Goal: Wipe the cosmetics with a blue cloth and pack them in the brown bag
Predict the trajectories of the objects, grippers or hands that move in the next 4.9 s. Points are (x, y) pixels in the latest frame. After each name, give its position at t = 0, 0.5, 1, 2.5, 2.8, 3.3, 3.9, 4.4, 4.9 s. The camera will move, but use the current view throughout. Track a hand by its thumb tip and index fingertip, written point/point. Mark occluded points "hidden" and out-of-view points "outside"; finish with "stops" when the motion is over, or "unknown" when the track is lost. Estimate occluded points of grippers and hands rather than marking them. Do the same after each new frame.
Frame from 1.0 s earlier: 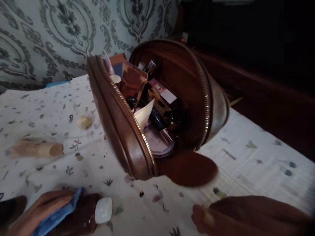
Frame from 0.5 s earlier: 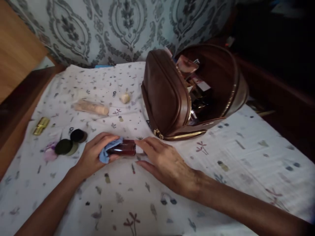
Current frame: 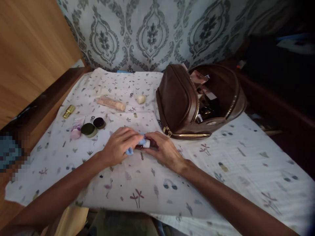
blue cloth: (136, 144) (123, 134) (137, 142) (139, 139) (135, 138) (130, 140) (132, 138) (127, 139) (133, 142)
amber bottle with white cap: (142, 145) (136, 140) (145, 142) hidden (144, 139) (142, 139) (145, 137) (143, 136) (156, 136)
left hand: (135, 140)/(143, 137) (126, 131)/(129, 133) (138, 142)/(144, 137) (145, 148)/(151, 136) (141, 146)/(141, 129) (138, 140)/(132, 136) (137, 138)/(137, 128) (136, 138)/(133, 131) (141, 140)/(141, 131)
right hand: (143, 148)/(143, 138) (147, 144)/(145, 137) (148, 140)/(146, 138) (148, 139)/(148, 135) (149, 140)/(147, 134) (149, 142)/(150, 137) (150, 136)/(155, 139) (152, 138)/(153, 134) (176, 135)/(170, 134)

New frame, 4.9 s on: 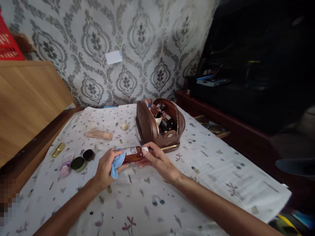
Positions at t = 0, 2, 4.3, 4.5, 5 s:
blue cloth: (117, 164) (151, 151) (155, 154) (153, 159) (149, 163)
amber bottle with white cap: (133, 154) (159, 130) (163, 128) stops
left hand: (124, 161)/(123, 153) (153, 151)/(155, 153) (154, 150)/(156, 156) (150, 154)/(155, 157) (148, 159)/(155, 158)
right hand: (142, 149)/(144, 150) (163, 127)/(163, 130) (177, 146)/(168, 143) unknown

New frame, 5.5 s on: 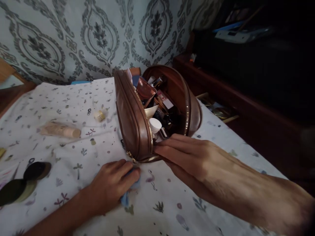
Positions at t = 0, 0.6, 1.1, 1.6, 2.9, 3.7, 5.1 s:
blue cloth: (129, 189) (130, 186) (123, 190) (69, 183) (15, 157) (26, 146) (75, 181)
gold lipstick tubes: (1, 153) (1, 153) (1, 153) (1, 153) (36, 143) (43, 137) (92, 165)
brown leather cosmetics bag: (156, 113) (153, 116) (150, 120) stops
left hand: (133, 179)/(138, 174) (126, 178)/(135, 174) (121, 185)/(128, 178) (62, 181)/(75, 168) (29, 151)/(25, 152) (27, 152)/(26, 147) (81, 182)/(84, 169)
right hand: (172, 159)/(156, 161) (165, 158)/(157, 159) (164, 158)/(156, 147) (160, 219)/(152, 185) (56, 228)/(88, 221) (60, 232)/(82, 233) (63, 189)/(80, 168)

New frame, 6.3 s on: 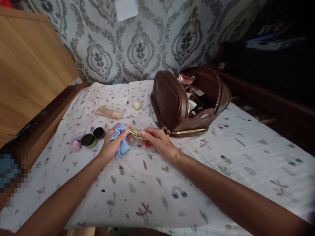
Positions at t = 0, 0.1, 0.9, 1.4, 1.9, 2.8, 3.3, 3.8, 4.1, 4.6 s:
blue cloth: (121, 139) (121, 139) (122, 140) (126, 142) (128, 142) (124, 141) stops
gold lipstick tubes: (135, 134) (134, 133) (137, 127) (133, 129) (139, 137) (137, 134) (137, 133) (137, 135) stops
left hand: (129, 128)/(129, 129) (128, 128)/(129, 132) (130, 129)/(131, 128) (134, 133)/(133, 135) (137, 132)/(135, 142) (131, 129)/(132, 135) (131, 129)/(132, 135) stops
right hand: (139, 131)/(140, 138) (136, 137)/(139, 136) (144, 127)/(142, 133) (136, 135)/(138, 136) (141, 129)/(142, 134) (141, 130)/(144, 125) (143, 129)/(141, 124) (142, 128)/(143, 126) (141, 129)/(143, 127) (142, 132)/(142, 124)

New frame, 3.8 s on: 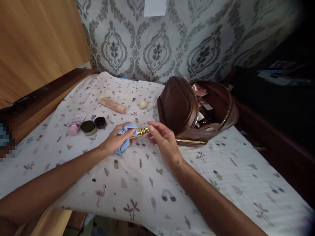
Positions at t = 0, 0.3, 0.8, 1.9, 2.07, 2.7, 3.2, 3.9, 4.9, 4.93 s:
left hand: (136, 127)/(135, 133) (136, 128)/(134, 134) (135, 127)/(134, 134) (136, 127)/(133, 134) (136, 128)/(133, 134) (135, 128)/(134, 133) (136, 128)/(133, 134) (136, 129)/(133, 134) (134, 126)/(133, 127) (134, 125)/(133, 126)
right hand: (148, 126)/(147, 125) (146, 127)/(147, 126) (147, 130)/(148, 122) (147, 130)/(145, 124) (146, 129)/(146, 126) (149, 126)/(147, 125) (153, 123)/(148, 133) (144, 130)/(146, 131) (141, 134)/(143, 132) (141, 133)/(144, 131)

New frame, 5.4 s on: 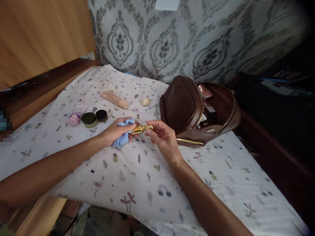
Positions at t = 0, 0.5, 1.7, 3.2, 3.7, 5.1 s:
blue cloth: (124, 132) (127, 134) (131, 133) (139, 131) (137, 130) (185, 142)
gold lipstick tubes: (141, 129) (142, 130) (143, 130) (142, 137) (149, 129) (208, 141)
left hand: (139, 124)/(138, 125) (139, 125)/(142, 127) (142, 135)/(140, 131) (143, 126)/(150, 129) (145, 131)/(145, 131) (202, 151)/(176, 148)
right hand: (145, 129)/(145, 125) (144, 129)/(145, 128) (144, 129)/(142, 130) (148, 129)/(143, 134) (152, 123)/(147, 128) (217, 142)/(201, 138)

